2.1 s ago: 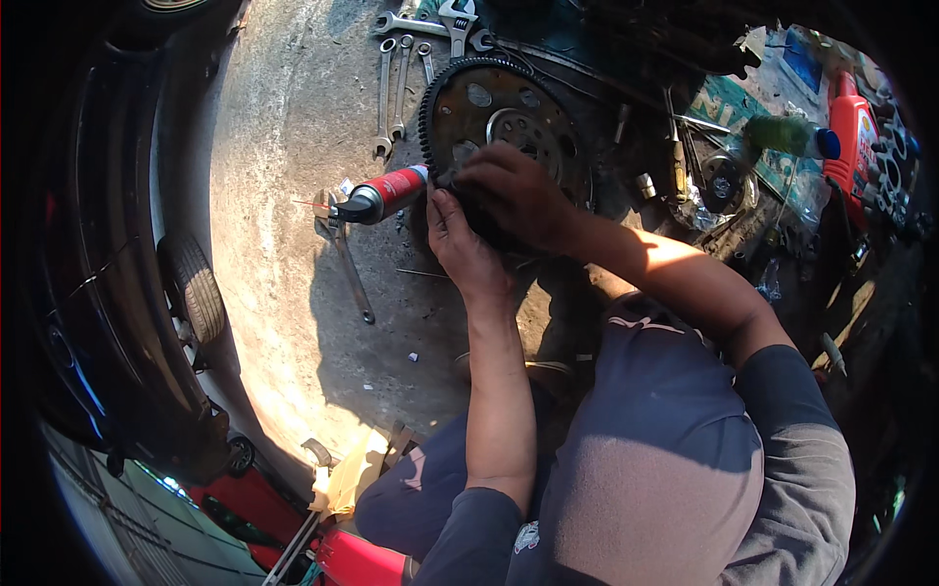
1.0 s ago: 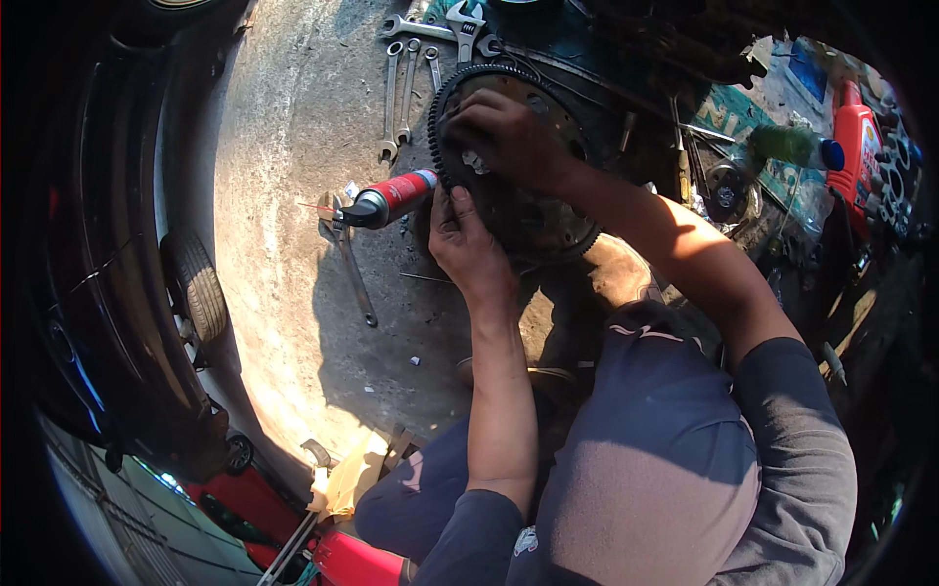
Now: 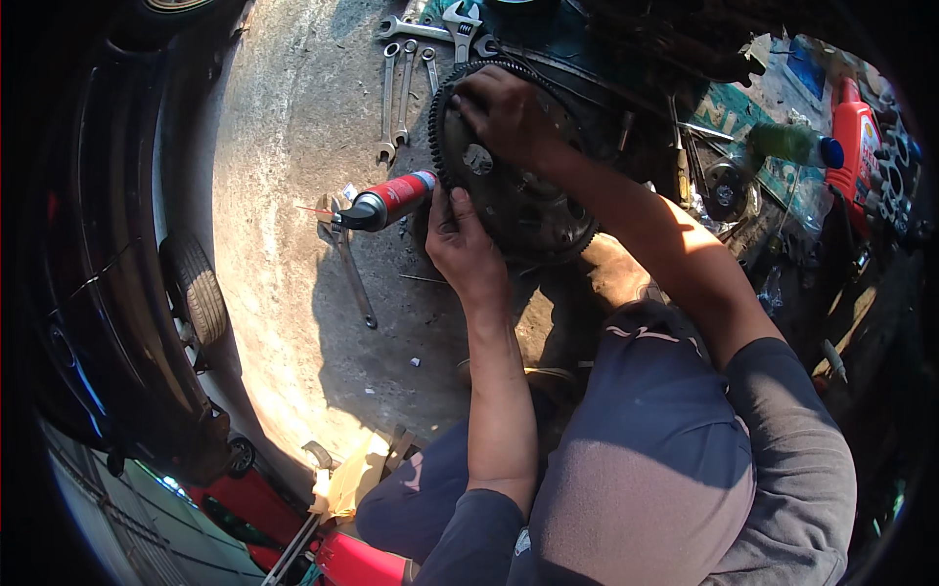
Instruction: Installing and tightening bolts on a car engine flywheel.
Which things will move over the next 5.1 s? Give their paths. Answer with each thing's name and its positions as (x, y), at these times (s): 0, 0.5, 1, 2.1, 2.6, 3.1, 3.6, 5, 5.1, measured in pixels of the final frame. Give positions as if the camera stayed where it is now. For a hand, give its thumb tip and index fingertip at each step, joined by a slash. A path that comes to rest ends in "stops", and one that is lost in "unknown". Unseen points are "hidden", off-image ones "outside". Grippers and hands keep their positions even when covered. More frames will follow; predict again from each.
small dark scouring pad: (462, 100) (470, 99) (468, 101) (461, 110) (449, 197) (489, 239) (484, 233) (506, 218) (493, 235)
left hand: (455, 189)/(454, 173) (450, 200)/(451, 182) (451, 204)/(450, 186) (448, 205)/(450, 187) (438, 210)/(443, 189) (444, 212)/(448, 190) (442, 215)/(445, 192) (439, 211)/(442, 190) (437, 209)/(439, 189)
right hand: (460, 103)/(462, 93) (466, 117)/(466, 107) (471, 125)/(464, 112) (462, 114)/(453, 106) (459, 203)/(451, 186) (498, 238)/(490, 221) (501, 229)/(495, 218) (517, 227)/(512, 217) (508, 235)/(502, 224)

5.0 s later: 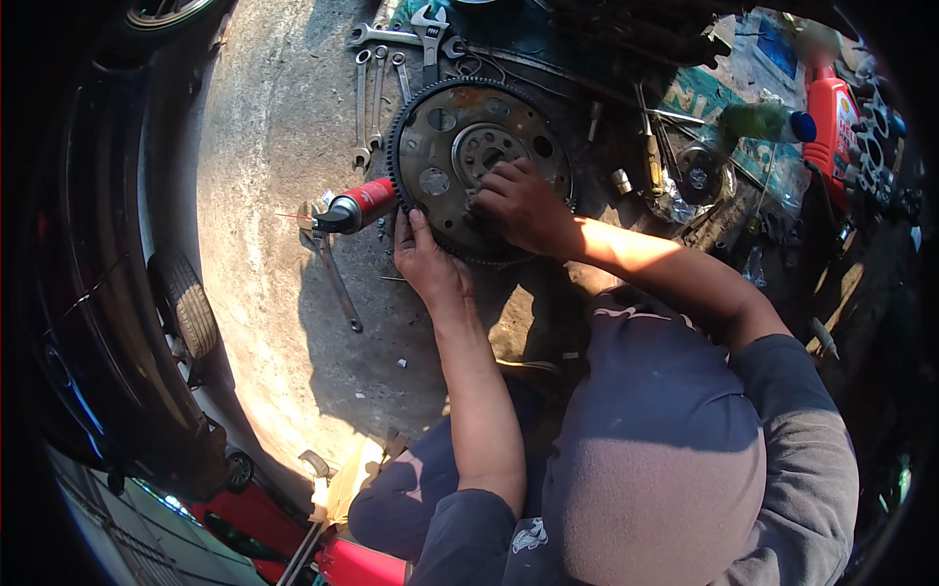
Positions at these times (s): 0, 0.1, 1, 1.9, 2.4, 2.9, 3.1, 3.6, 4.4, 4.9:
small dark scouring pad: (478, 214) (466, 231) (538, 205) (533, 210) (541, 186) (539, 224) (532, 229) (546, 242) (532, 235) (535, 207)
right hand: (489, 222)/(483, 212) (481, 230)/(474, 220) (537, 223)/(533, 210) (542, 220)/(530, 202) (553, 203)/(541, 185) (548, 219)/(541, 207) (546, 237)/(532, 224) (561, 246)/(552, 231) (552, 246)/(536, 231) (548, 226)/(539, 216)

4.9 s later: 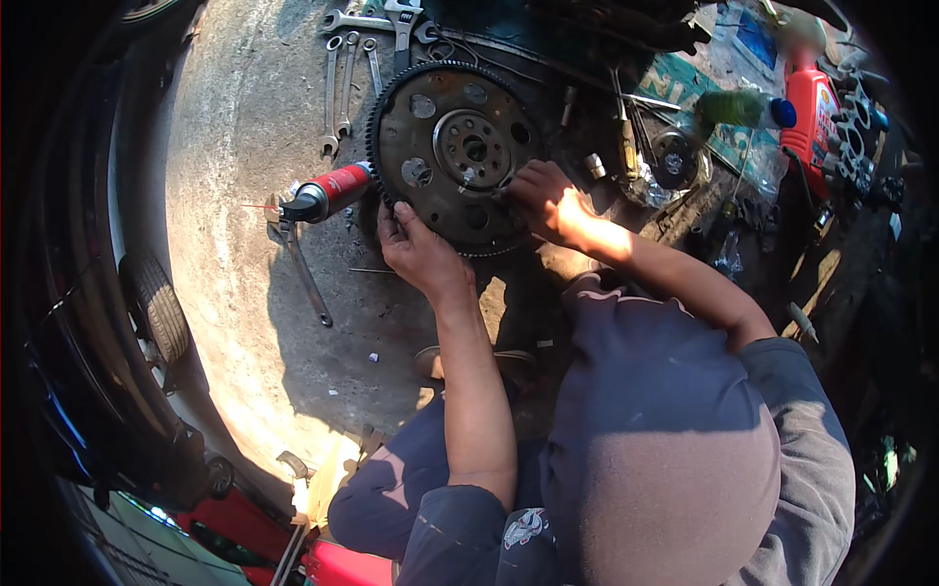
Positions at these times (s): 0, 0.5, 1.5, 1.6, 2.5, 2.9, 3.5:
toothed metal flywheel: (465, 154) (462, 164) (476, 156) (481, 156) (476, 167) (479, 157) (499, 148)
small dark scouring pad: (509, 193) (544, 190) (528, 135) (537, 137) (538, 141) (548, 142) (565, 126)
left hand: (400, 202)/(398, 186) (399, 217)/(399, 203) (411, 209)/(409, 196) (416, 206)/(414, 194) (412, 216)/(413, 199) (413, 208)/(418, 189) (444, 200)/(456, 205)
right hand: (522, 213)/(513, 203) (553, 211)/(542, 194) (534, 153)/(531, 140) (541, 149)/(537, 137) (558, 146)/(550, 133) (572, 161)/(562, 149) (587, 143)/(583, 128)

